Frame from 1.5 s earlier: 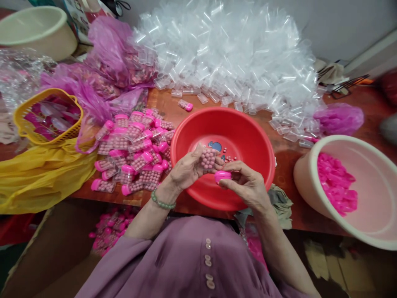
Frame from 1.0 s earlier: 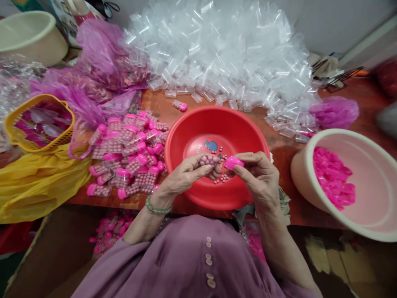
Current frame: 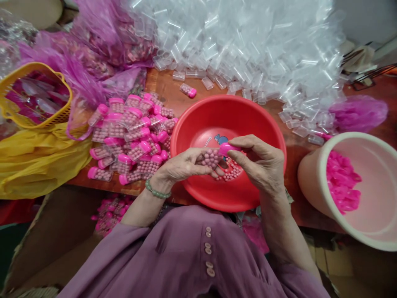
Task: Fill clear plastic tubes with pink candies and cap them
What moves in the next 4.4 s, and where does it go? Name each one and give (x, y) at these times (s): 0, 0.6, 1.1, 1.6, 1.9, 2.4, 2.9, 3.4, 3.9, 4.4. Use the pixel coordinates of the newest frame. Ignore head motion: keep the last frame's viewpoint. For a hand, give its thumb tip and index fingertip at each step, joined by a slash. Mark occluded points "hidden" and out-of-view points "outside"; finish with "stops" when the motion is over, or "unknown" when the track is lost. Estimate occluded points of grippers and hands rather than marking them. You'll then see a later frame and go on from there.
clear plastic candy tube: (210, 159) (210, 154) (208, 148) (205, 143) (211, 155) (209, 162) (206, 160) (208, 160) (216, 161) (216, 157)
pink plastic cap: (227, 150) (231, 148) (235, 140) (235, 119) (217, 136) (215, 140) (209, 147) (211, 150) (219, 149) (222, 143)
left hand: (219, 173)/(227, 162) (215, 163)/(224, 150) (197, 125)/(223, 144) (207, 148)/(219, 140) (213, 162)/(226, 152) (209, 171)/(223, 159) (213, 166)/(218, 166) (214, 160)/(215, 164) (221, 157)/(225, 163) (212, 132)/(229, 161)
right hand: (226, 152)/(228, 144) (231, 151)/(231, 144) (235, 142)/(237, 135) (235, 118)/(237, 113) (218, 137)/(220, 129) (214, 141)/(217, 136) (211, 148)/(212, 141) (205, 168)/(213, 146) (209, 167)/(219, 140) (208, 165)/(219, 135)

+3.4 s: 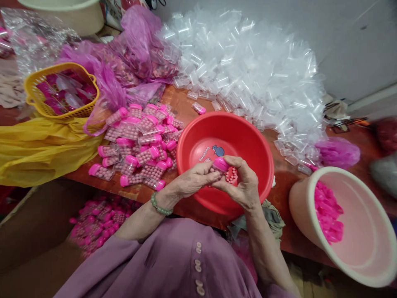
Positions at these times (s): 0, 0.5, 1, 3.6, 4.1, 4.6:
red plastic basin: (225, 163) (225, 163) (225, 163) (230, 155) (241, 155) (251, 160)
clear plastic candy tube: (216, 173) (225, 175) (225, 171) hidden hidden hidden
pink plastic cap: (220, 165) (229, 164) (231, 159) hidden hidden hidden
clear plastic candy tube: hidden hidden hidden hidden (240, 181) (230, 188)
left hand: (223, 173)/(221, 178) (232, 172)/(232, 178) (226, 149)/(236, 176) (193, 159)/(193, 135) (202, 167)/(209, 138) (218, 171)/(230, 144)
right hand: (212, 180)/(222, 161) (216, 179)/(231, 157) (215, 177)/(230, 152) (290, 155)/(302, 153) (239, 180)/(241, 176) (225, 185)/(226, 187)

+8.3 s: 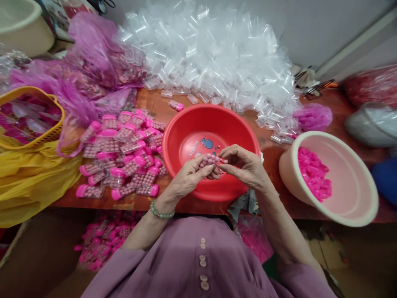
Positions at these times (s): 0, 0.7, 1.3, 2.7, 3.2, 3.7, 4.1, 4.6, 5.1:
clear plastic candy tube: (211, 161) (215, 165) (213, 162) (237, 159) (234, 164) (225, 165) (221, 158) (210, 157) (203, 155)
pink plastic cap: hidden hidden hidden hidden hidden (254, 179) (250, 166) (233, 164) (216, 169)
left hand: (217, 166)/(219, 164) (220, 170)/(222, 170) (217, 169)/(221, 159) (244, 169)/(243, 152) (241, 178)/(243, 158) (242, 177)/(231, 160) (238, 168)/(227, 153) (224, 159)/(217, 154) (222, 160)/(208, 149)
right hand: (218, 166)/(221, 160) (214, 174)/(216, 166) (223, 167)/(222, 157) (300, 186)/(306, 186) unknown

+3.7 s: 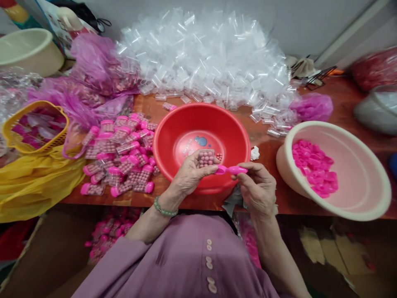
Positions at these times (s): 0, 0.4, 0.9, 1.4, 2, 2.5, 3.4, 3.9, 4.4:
clear plastic candy tube: (207, 158) (203, 152) (192, 151) (187, 150) (189, 152) (195, 160) (201, 161) (202, 159) (201, 164)
pink plastic cap: (234, 170) (230, 157) (213, 156) (200, 163) (215, 145) (199, 151) (204, 152) (207, 153) (206, 158)
left hand: (221, 168)/(215, 154) (217, 160)/(210, 146) (202, 151)/(200, 148) (203, 153)/(193, 144) (196, 151)/(198, 150) (206, 163)/(204, 166) (209, 156)/(208, 167) (210, 162)/(212, 164) (209, 167)/(208, 170)
right hand: (237, 173)/(242, 165) (233, 159)/(237, 152) (221, 156)/(221, 149) (204, 161)/(202, 150) (212, 152)/(213, 139) (203, 156)/(197, 147) (200, 169)/(199, 143) (210, 157)/(205, 147) (207, 160)/(206, 154)

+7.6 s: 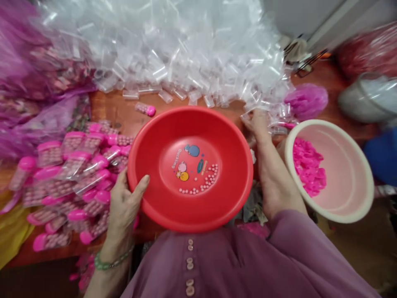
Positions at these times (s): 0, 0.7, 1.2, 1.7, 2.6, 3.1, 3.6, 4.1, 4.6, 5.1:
red plastic basin: (190, 168) (180, 152) (179, 155) (185, 164) (185, 163) (186, 157) (190, 154) (194, 146) (198, 146) (192, 154)
clear plastic candy tube: hidden hidden (219, 169) (210, 169) (207, 180) (201, 180) (188, 193) (173, 204) (171, 204) (191, 182)
left hand: (150, 176)/(139, 164) (142, 197)/(122, 176) (145, 198)/(123, 176) (157, 206)/(134, 177) (155, 211)/(132, 181) (153, 207)/(130, 178) (155, 208)/(133, 181) (153, 206)/(127, 182) (156, 201)/(132, 178) (148, 174)/(138, 161)

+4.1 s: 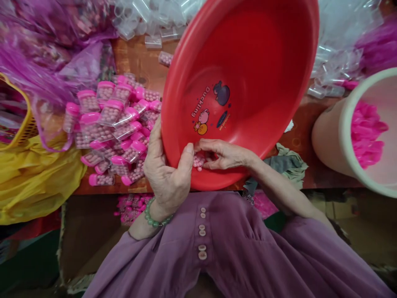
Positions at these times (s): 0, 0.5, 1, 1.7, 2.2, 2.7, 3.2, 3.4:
red plastic basin: (239, 83) (241, 87) (225, 108) (225, 118) stops
clear plastic candy tube: (202, 157) (201, 156) (229, 130) (241, 135) (246, 142) (236, 142) (218, 134) (211, 131)
left hand: (191, 146)/(168, 114) (193, 143)/(172, 113) (181, 121)/(169, 108) (244, 144)/(247, 124) (249, 148)/(248, 136) (244, 148)/(241, 139) (225, 145)/(228, 123) (216, 142)/(221, 122)
right hand: (203, 166)/(192, 159) (204, 163)/(195, 154) (225, 142)/(220, 123) (240, 151)/(229, 129) (238, 160)/(246, 108) (229, 164)/(231, 118) (214, 153)/(210, 119) (213, 137)/(208, 118)

